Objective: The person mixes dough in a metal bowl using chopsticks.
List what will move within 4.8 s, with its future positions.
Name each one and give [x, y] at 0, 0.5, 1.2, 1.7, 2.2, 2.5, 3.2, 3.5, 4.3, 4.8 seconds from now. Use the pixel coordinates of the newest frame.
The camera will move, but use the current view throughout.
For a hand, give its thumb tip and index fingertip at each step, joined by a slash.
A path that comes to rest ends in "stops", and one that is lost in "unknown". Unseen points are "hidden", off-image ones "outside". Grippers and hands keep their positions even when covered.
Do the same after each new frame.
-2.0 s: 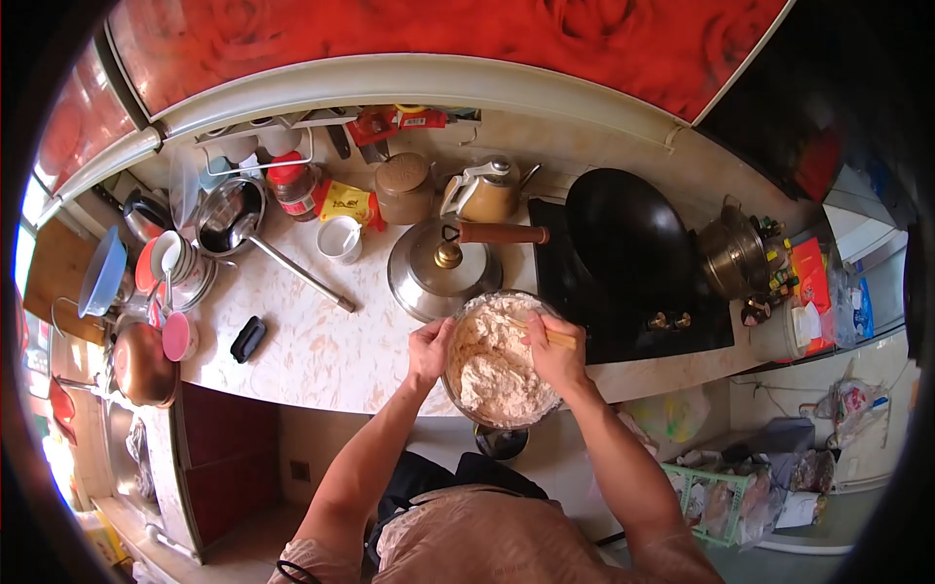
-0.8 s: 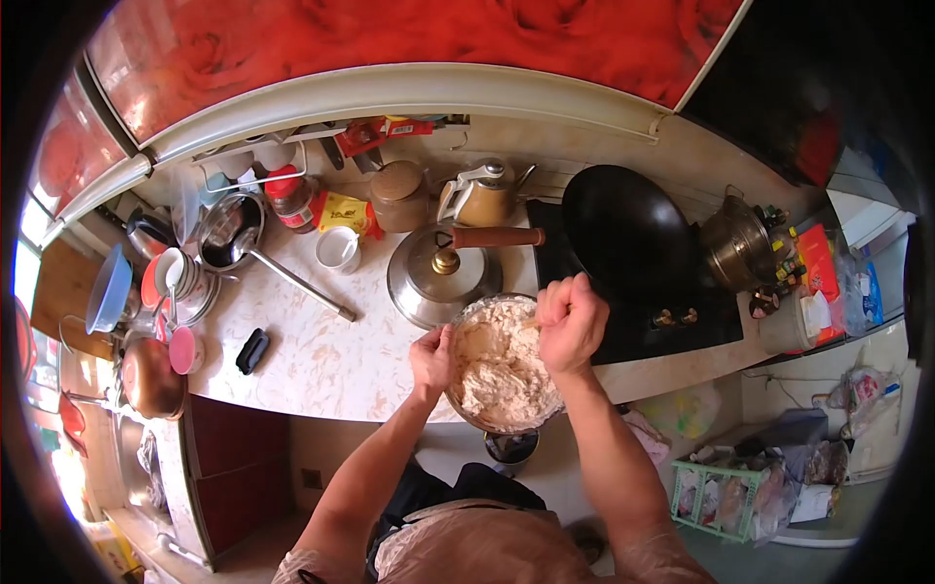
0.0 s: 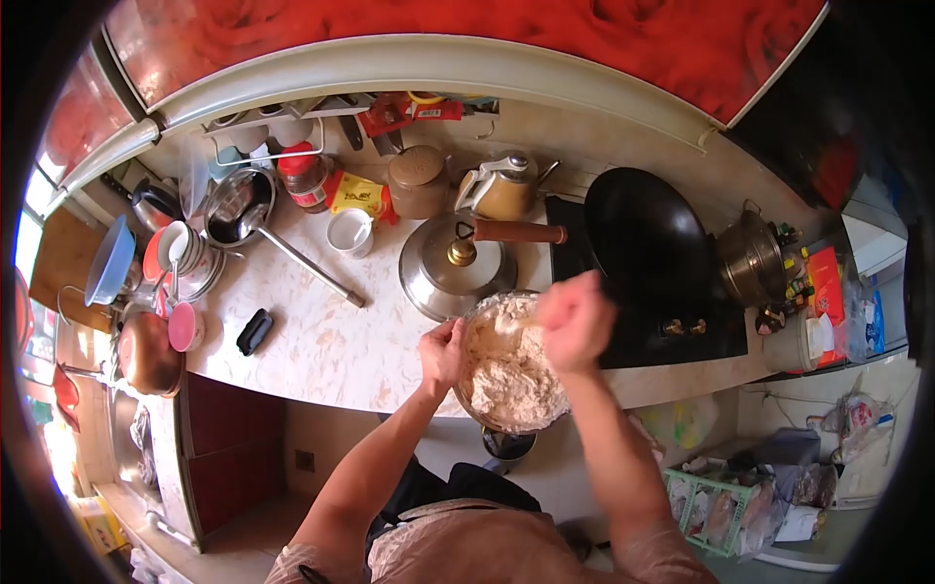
pair of wooden chopsticks: [529, 323] [511, 337] [534, 333] [524, 337] [546, 319] [515, 334] [611, 332] [584, 357] [589, 349] [601, 324]
right hand: [582, 277]/[564, 318] [547, 286]/[536, 326] [576, 296]/[559, 335] [564, 295]/[550, 330] [622, 288]/[589, 328] [565, 291]/[544, 327] [690, 316]/[661, 348] [632, 341]/[607, 371] [650, 332]/[628, 363] [661, 286]/[639, 324]

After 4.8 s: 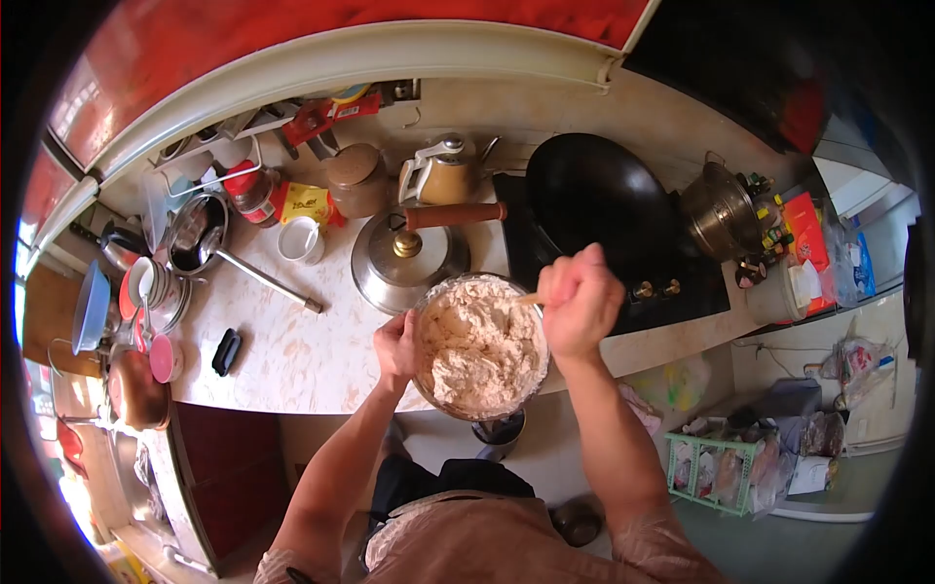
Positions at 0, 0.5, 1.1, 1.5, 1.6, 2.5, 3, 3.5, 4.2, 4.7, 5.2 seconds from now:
pair of wooden chopsticks: [530, 299] [505, 342] [478, 352] [469, 354] [472, 355] [492, 359] [506, 351] [514, 354] [499, 366] [504, 376] [443, 343]
right hand: [594, 248]/[575, 294] [569, 276]/[562, 331] [509, 324]/[512, 365] [497, 342]/[501, 375] [484, 354]/[491, 386] [529, 324]/[530, 363] [539, 325]/[540, 359] [576, 323]/[567, 363] [563, 322]/[551, 365] [583, 339]/[565, 379] [488, 285]/[481, 327]

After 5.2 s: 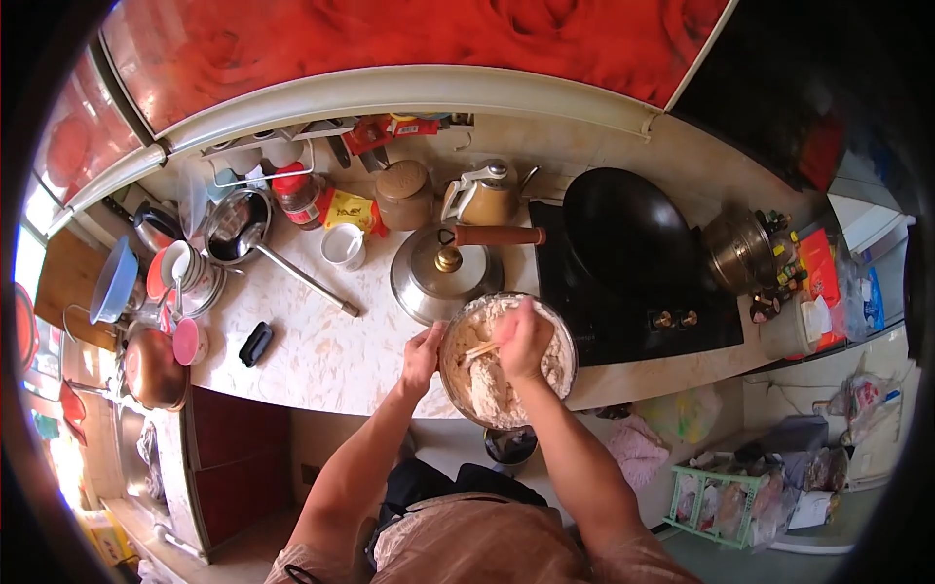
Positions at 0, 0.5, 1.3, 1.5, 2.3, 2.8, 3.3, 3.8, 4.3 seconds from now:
pair of wooden chopsticks: [484, 349] [543, 363] [563, 339] [573, 371] [555, 431] [559, 351] [560, 393] [591, 388] [593, 376]
right hand: [529, 300]/[519, 338] [541, 351]/[543, 356] [560, 350]/[559, 342] [574, 375]/[574, 368] [551, 418]/[553, 415] [558, 362]/[556, 355] [568, 398]/[568, 396] [591, 375]/[591, 385] [592, 356]/[595, 380]

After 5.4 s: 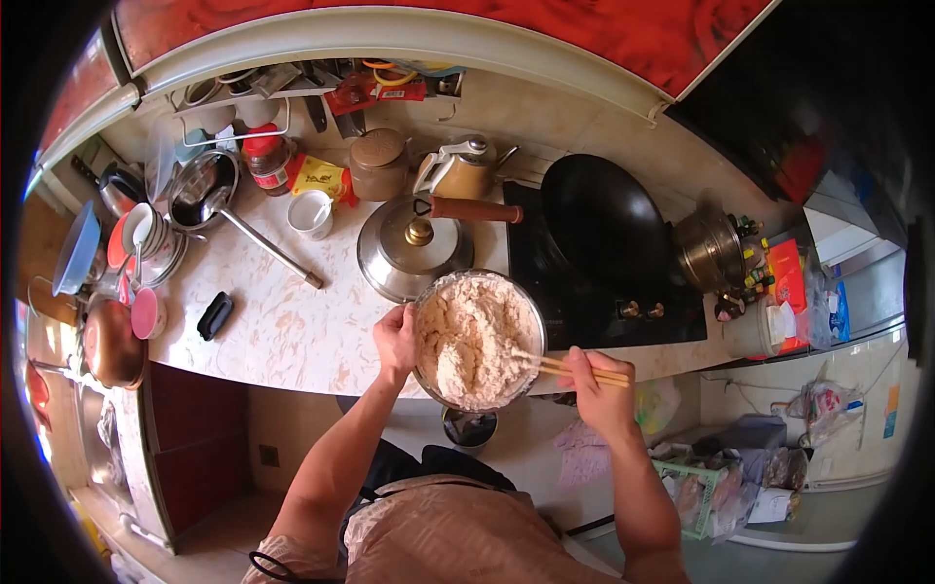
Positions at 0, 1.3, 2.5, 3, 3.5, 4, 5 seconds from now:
pair of wooden chopsticks: [568, 368] [536, 354] [517, 339] [514, 350] [529, 340] [520, 338] [514, 341]
right hand: [569, 354]/[562, 367] [590, 326]/[561, 364] [552, 300]/[535, 329] [548, 310]/[538, 335] [583, 296]/[568, 323] [588, 273]/[568, 301] [583, 298]/[565, 329]

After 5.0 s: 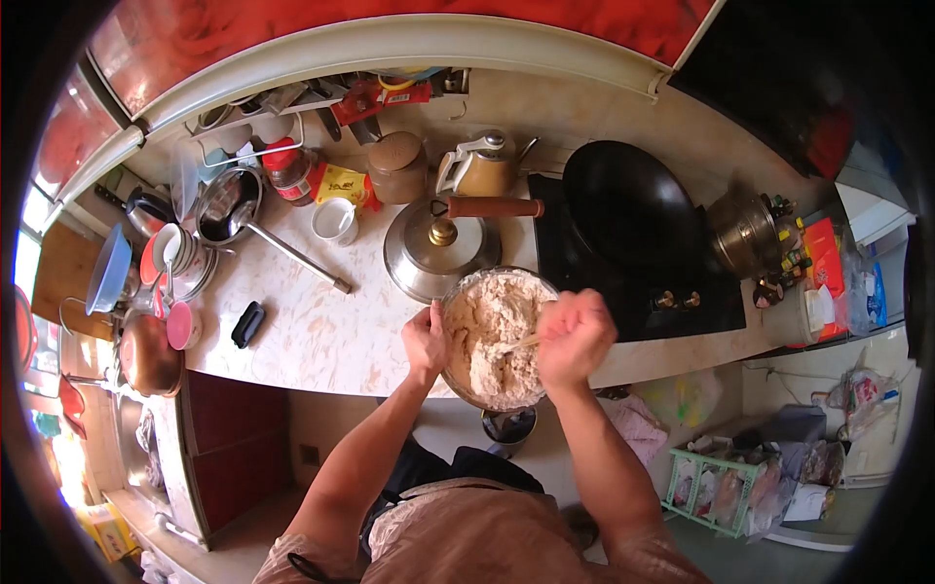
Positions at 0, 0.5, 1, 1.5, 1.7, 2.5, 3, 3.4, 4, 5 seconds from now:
pair of wooden chopsticks: [527, 342] [530, 337] [538, 336] [547, 332] [512, 344] [505, 336] [537, 322] [538, 328] [533, 357] [518, 328]
right hand: [599, 294]/[581, 327] [605, 295]/[587, 330] [614, 301]/[592, 336] [628, 302]/[605, 336] [561, 299]/[543, 331] [565, 292]/[544, 329] [606, 287]/[589, 320] [624, 289]/[609, 321] [615, 356]/[599, 377] [582, 288]/[575, 311]

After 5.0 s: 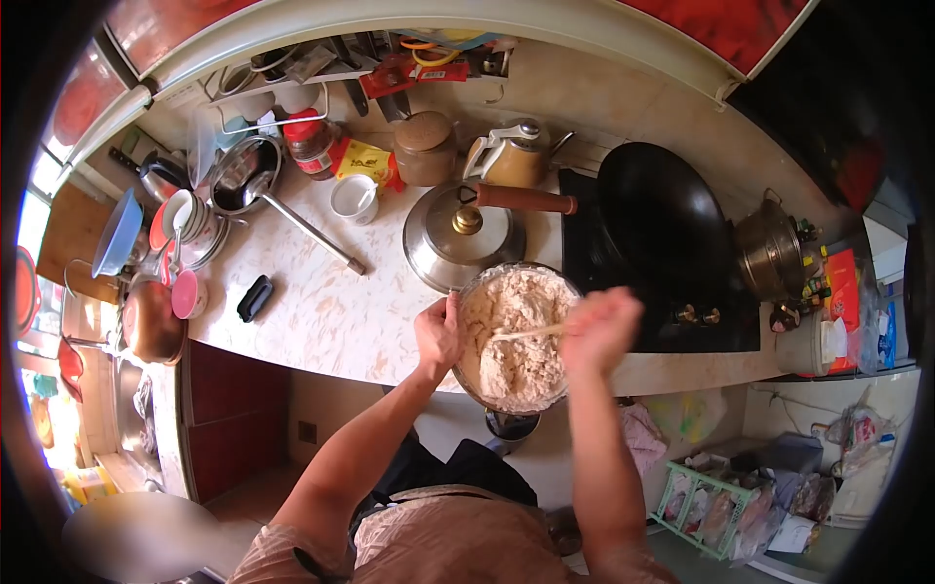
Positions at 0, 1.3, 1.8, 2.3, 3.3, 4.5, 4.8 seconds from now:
metal bowl of dough: [517, 337] [503, 337] [497, 321] [521, 337] stops
pair of wooden chopsticks: [541, 331] hidden hidden [596, 423] [546, 450] [543, 398] [527, 381]
left hand: [454, 293]/[460, 313] [445, 290]/[452, 294] [438, 285]/[434, 280] [449, 296]/[458, 303] [457, 295]/[463, 315] stops
right hand: [612, 296]/[602, 320] [617, 277]/[592, 301] [539, 330]/[540, 330] [576, 419]/[590, 412] [540, 439]/[545, 434] [532, 387]/[534, 390] [518, 367]/[524, 378]

